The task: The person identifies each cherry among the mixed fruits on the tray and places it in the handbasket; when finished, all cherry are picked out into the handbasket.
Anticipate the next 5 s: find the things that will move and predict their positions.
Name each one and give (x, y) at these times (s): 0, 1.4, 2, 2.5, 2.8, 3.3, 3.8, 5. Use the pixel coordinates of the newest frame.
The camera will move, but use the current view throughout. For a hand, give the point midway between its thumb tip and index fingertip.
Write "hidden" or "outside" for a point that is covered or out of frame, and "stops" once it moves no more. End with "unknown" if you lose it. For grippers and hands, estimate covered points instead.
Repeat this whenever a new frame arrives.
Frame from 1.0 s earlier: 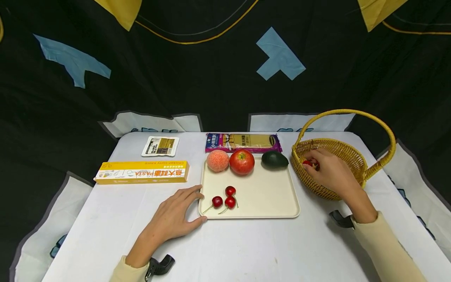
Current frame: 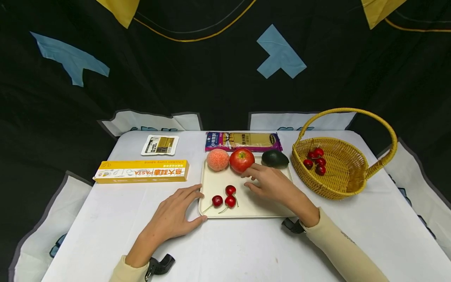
red cherry: (230, 190) (236, 189) (256, 178) (284, 168) (299, 164) (315, 162) (313, 166) (313, 167)
right hand: (238, 181) (230, 192) (250, 181) (277, 171) (291, 165) (307, 163) (305, 166) (305, 167)

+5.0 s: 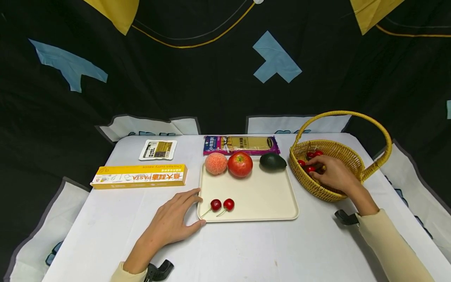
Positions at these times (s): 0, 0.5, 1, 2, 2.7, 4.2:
red cherry: (228, 204) (228, 204) (228, 204) (228, 204) (228, 204) (256, 185)
right hand: (303, 169) (302, 168) (293, 159) (246, 186) (225, 202) (248, 189)

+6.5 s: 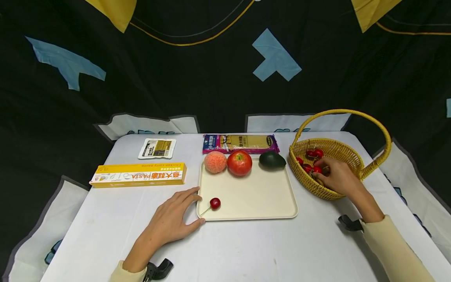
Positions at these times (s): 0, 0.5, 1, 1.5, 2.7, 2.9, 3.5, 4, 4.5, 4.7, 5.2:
dark red cherry: (215, 203) (215, 203) (215, 203) (215, 203) (215, 203) (215, 203) (217, 204) (228, 200) (249, 193) (257, 188) (279, 176)
right hand: (307, 171) (307, 171) (306, 165) (287, 163) (227, 198) (222, 201) (211, 206) (222, 202) (241, 196) (249, 191) (271, 179)

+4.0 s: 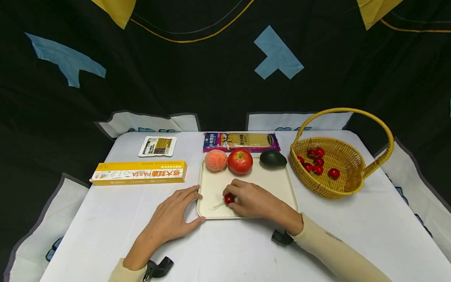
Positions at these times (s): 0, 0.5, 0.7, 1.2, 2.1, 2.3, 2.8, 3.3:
dark red cherry: (229, 199) (250, 192) (258, 187) (280, 175) (318, 166) (319, 167) (317, 170) (317, 172)
right hand: (222, 200) (242, 194) (250, 190) (272, 178) (311, 166) (311, 166) (308, 170) (308, 173)

